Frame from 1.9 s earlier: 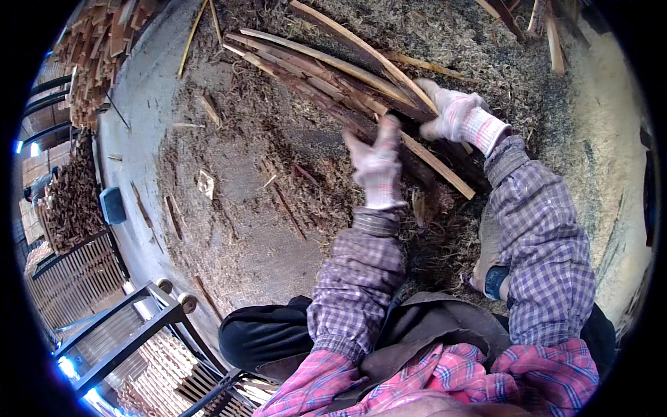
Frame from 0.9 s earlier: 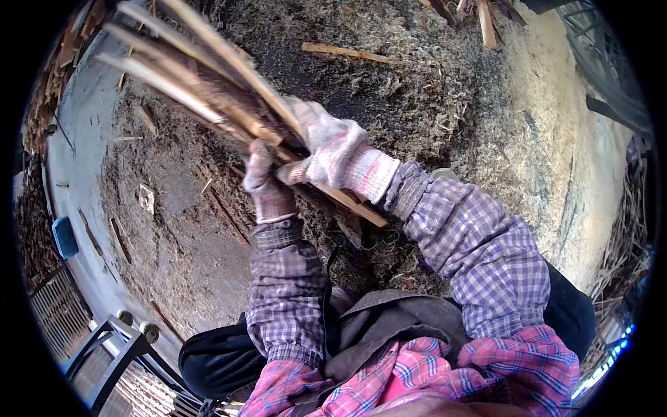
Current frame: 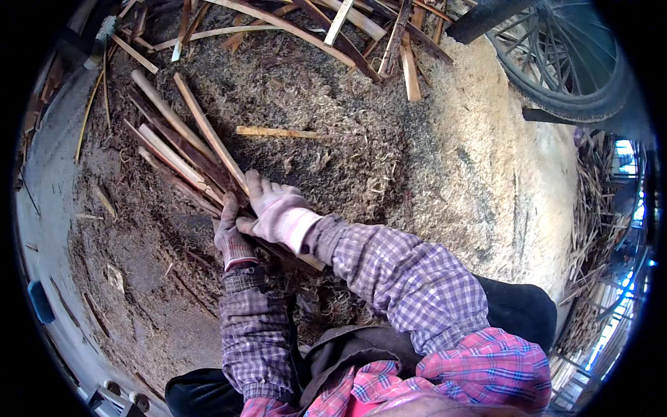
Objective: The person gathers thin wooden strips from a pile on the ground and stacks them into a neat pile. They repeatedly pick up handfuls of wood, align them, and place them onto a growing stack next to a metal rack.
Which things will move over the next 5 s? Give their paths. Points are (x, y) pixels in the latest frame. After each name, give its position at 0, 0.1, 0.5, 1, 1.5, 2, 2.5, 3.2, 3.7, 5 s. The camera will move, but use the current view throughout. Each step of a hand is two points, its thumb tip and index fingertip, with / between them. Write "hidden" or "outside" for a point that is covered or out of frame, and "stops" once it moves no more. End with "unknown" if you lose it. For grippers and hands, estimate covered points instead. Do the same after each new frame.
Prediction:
bundle of wooden strips: (206, 172) (212, 173) (219, 173) (212, 180) (222, 172) (212, 179) (204, 168) (221, 175) (215, 189) (234, 191)
pair of curved wooden strips: (208, 133) (215, 135) (229, 157) (220, 164) (226, 160) (218, 167) (218, 163) (233, 161) (227, 167) hidden
flat wooden strip with bark edge: (394, 40) (394, 40) (394, 40) (407, 63) (395, 101) (389, 162) (355, 152) (389, 207) (387, 199) (205, 153)
broad orange wooden strip: hidden hidden hidden hidden hidden (410, 103) (382, 112) (419, 156) (421, 151) (233, 65)
long dark bark strip: hidden hidden hidden hidden (369, 21) (416, 128) (400, 136) (443, 191) (444, 191) (222, 124)
left hand: (231, 197)/(234, 191) (235, 197)/(236, 195) (232, 197)/(231, 201) (229, 202)/(231, 205) (228, 195)/(235, 192) (215, 199)/(217, 199) (211, 193)/(215, 193) (228, 192)/(226, 192) (228, 196)/(226, 201) (226, 194)/(232, 186)
right hand: (244, 223)/(262, 172) (244, 206)/(271, 169) (405, 37)/(433, 29) (396, 52)/(401, 57) (396, 77)/(393, 81) (428, 195)/(442, 180) (390, 198)/(412, 176) (448, 253)/(447, 235) (469, 271)/(459, 255) (278, 172)/(286, 148)

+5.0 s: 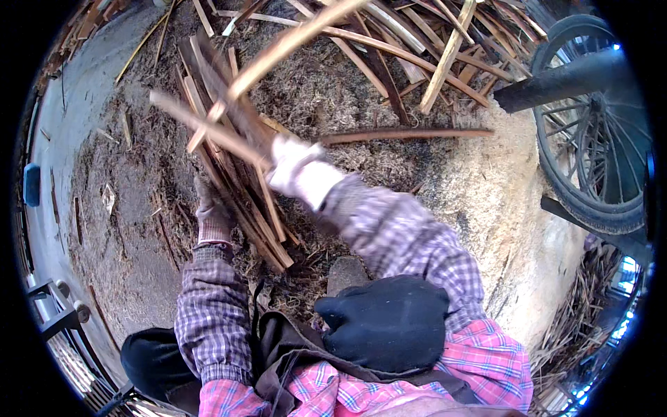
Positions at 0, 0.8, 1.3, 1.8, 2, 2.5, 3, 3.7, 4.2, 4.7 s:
bundle of wooden strips: (231, 172) (229, 169) (229, 171) (235, 167) (236, 166) (235, 160) (235, 161) (245, 155) (241, 156) (237, 153)
flat wooden strip with bark edge: (214, 131) (238, 179) (226, 187) (233, 189) (230, 189) (227, 184) (233, 185) (232, 188) (230, 182) (231, 193)
broad orange wooden strip: (271, 57) (267, 120) (251, 148) (251, 148) (251, 148) (251, 148) (251, 148) (251, 148) (251, 148) hidden
long dark bark strip: (240, 109) (242, 153) hidden hidden hidden hidden hidden hidden hidden hidden
pale wooden strip: (448, 54) (448, 54) (418, 94) (426, 152) (382, 101) (369, 135) (296, 72) (280, 110) stops
reddish bark-covered strips: (401, 134) (401, 134) (401, 134) (401, 134) (401, 134) (374, 126) (286, 73) (267, 131) stops
dark brown and tan wooden strips: (375, 60) (375, 60) (375, 60) (375, 60) (375, 60) (375, 60) (375, 60) (353, 57) (342, 91) (221, 129)
left hand: (222, 172)/(232, 167) (208, 178)/(220, 169) (216, 175)/(218, 180) (217, 173)/(221, 177) (213, 174)/(216, 177) (216, 172)/(219, 175) (216, 172)/(221, 175) (227, 176)/(222, 179) (222, 171)/(218, 172) (217, 168)/(222, 170)
right hand: (272, 172)/(288, 153) (276, 119)/(284, 106) (424, 74)/(461, 80) (440, 220)/(448, 213) (444, 151)/(461, 126) (440, 145)/(440, 130) (351, 160)/(359, 134) (350, 80)/(377, 59) (381, 158)/(379, 152) (247, 200)/(265, 173)

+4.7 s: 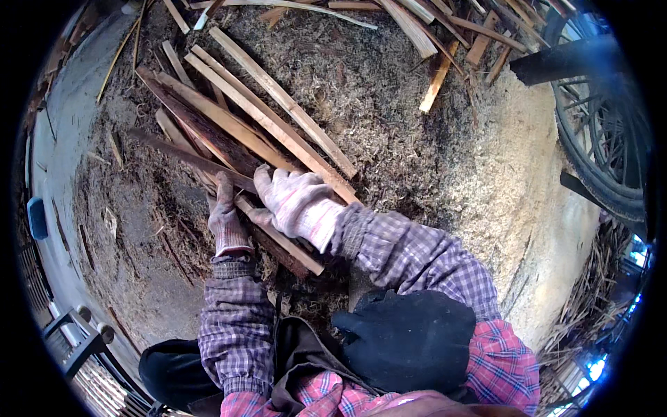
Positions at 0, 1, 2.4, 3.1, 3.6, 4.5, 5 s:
bundle of wooden strips: (242, 156) (250, 159) (241, 160) (255, 150) (250, 151) (250, 157) (254, 148)
flat wooden strip with bark edge: (242, 200) (240, 217) (239, 197) (238, 190) (232, 191) (232, 197) (243, 191)
dark brown and tan wooden strips: (214, 141) (227, 155) (229, 167) (227, 142) (219, 140) hidden hidden
wide tan wooden strips: (409, 27) (430, 40) (315, 98) (255, 120) stops
brown streaked wooden strips: hidden hidden hidden hidden hidden (456, 54) (282, 70)
left hand: (221, 177)/(229, 175) (220, 190)/(221, 190) (221, 183)/(226, 178) (234, 182)/(228, 176) (240, 180)/(227, 178) (233, 171)/(220, 173) (223, 178)/(223, 173)
right hand: (260, 209)/(276, 174) (398, 24)/outside (363, 230)/(377, 178) (263, 16)/outside (332, 9)/outside (408, 116)/(417, 98) (333, 178)/(351, 152)

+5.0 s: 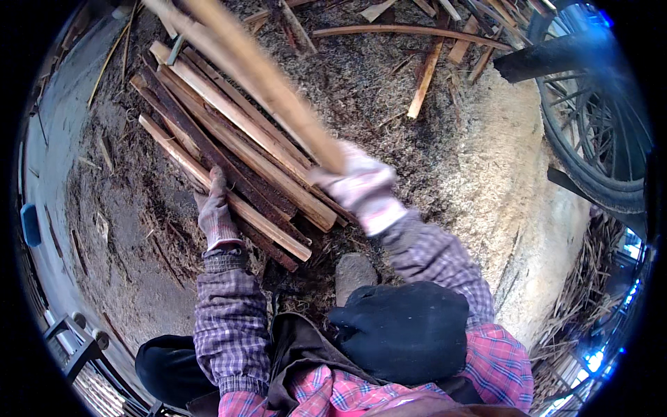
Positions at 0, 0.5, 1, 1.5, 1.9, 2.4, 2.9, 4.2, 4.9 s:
bundle of wooden strips: (231, 151) (231, 155) (227, 157) (227, 152) (218, 159) (222, 161) (224, 156) stops
flat wooden strip with bark edge: (222, 194) (214, 200) (210, 201) (213, 197) (210, 199) hidden hidden hidden hidden
brown streaked wooden strips: (255, 73) (227, 130) (227, 130) (227, 130) (227, 130) hidden hidden hidden hidden
wide orange slat with bark edge: (464, 40) (464, 40) (462, 34) (447, 148) (365, 115) (210, 171) (210, 173) (205, 179) (209, 174)
yellow and brown wooden strip: (426, 75) (426, 75) (426, 75) (426, 75) (426, 75) (426, 75) (435, 91) (384, 33) (399, 157)
long curved brown strip: (412, 29) (412, 29) (412, 29) (412, 29) (412, 29) (412, 29) (412, 29) (368, 11) (391, 136)
right hand: (307, 177)/(325, 150) (443, 50)/(487, 64) (443, 39)/(456, 54) (449, 226)/(430, 229) (384, 259)/(425, 226) (297, 160)/(313, 127) (423, 143)/(440, 136) (434, 64)/(450, 34) (440, 242)/(450, 227)

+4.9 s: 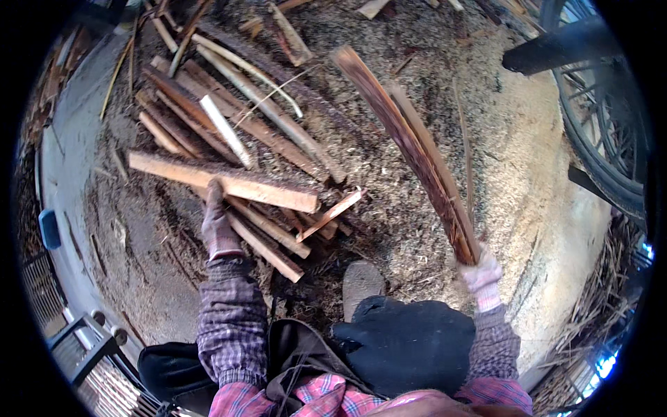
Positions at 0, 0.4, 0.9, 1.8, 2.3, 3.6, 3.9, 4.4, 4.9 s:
bundle of wooden strips: (238, 158) (228, 153) (230, 157) (266, 141) (257, 143) (221, 188) (238, 189) (255, 221) (244, 266)
wide orange slat with bark edge: (223, 181) (218, 182) (223, 182) (240, 155) (246, 165) (198, 240) (228, 221) (228, 241) (220, 284)
yellow and brown wooden strip: (417, 162) (281, 10) (306, 51) (330, 118) (306, 120) (244, 180) (270, 167) hidden hidden
long curved brown strip: (406, 141) (278, 3) (299, 39) (325, 99) (304, 99) (249, 164) (275, 141) hidden hidden
left hand: (218, 183)/(221, 180) (220, 184)/(226, 180) (226, 186)/(227, 183) (226, 202)/(250, 174) (233, 196)/(234, 183) (190, 237)/(213, 211) (208, 236)/(231, 224) (205, 255)/(225, 244) (197, 282)/(214, 272)
right hand: (456, 252)/(467, 236) (285, 29)/(305, 7) (335, 96)/(339, 68) (344, 61)/(343, 59) (348, 98)/(331, 121) (266, 156)/(238, 194) (299, 167)/(284, 169) (306, 181)/(295, 179) (299, 224)/(283, 210)

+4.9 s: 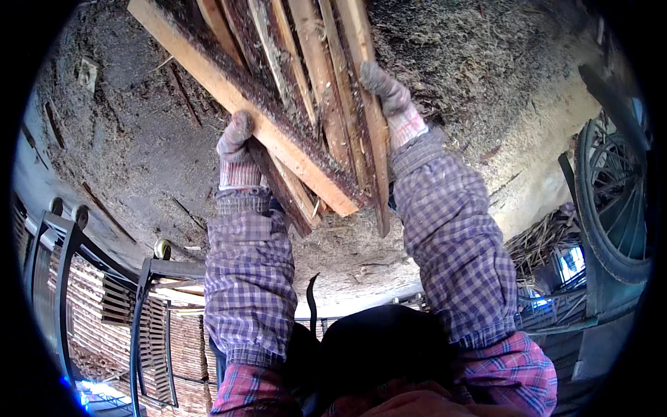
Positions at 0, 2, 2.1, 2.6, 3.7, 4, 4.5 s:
bundle of wooden strips: (297, 94) (350, 383) (350, 383) (313, 358) (254, 319) (249, 298) (250, 298)
wide orange slat with bark edge: (255, 115) (313, 392) (315, 392) (298, 368) (256, 329) (246, 304) (243, 303)
left hand: (232, 113)/(253, 99) (344, 416)/(338, 390) (344, 416)/(338, 391) (316, 389)/(310, 368) (258, 336)/(254, 326) (247, 306)/(244, 302) (256, 309)/(254, 308)
right hand: (376, 65)/(354, 41) (404, 388)/(393, 373) (404, 389)/(392, 374) (359, 373)/(346, 359) (255, 327)/(255, 320) (253, 306)/(245, 297) (277, 317)/(276, 307)

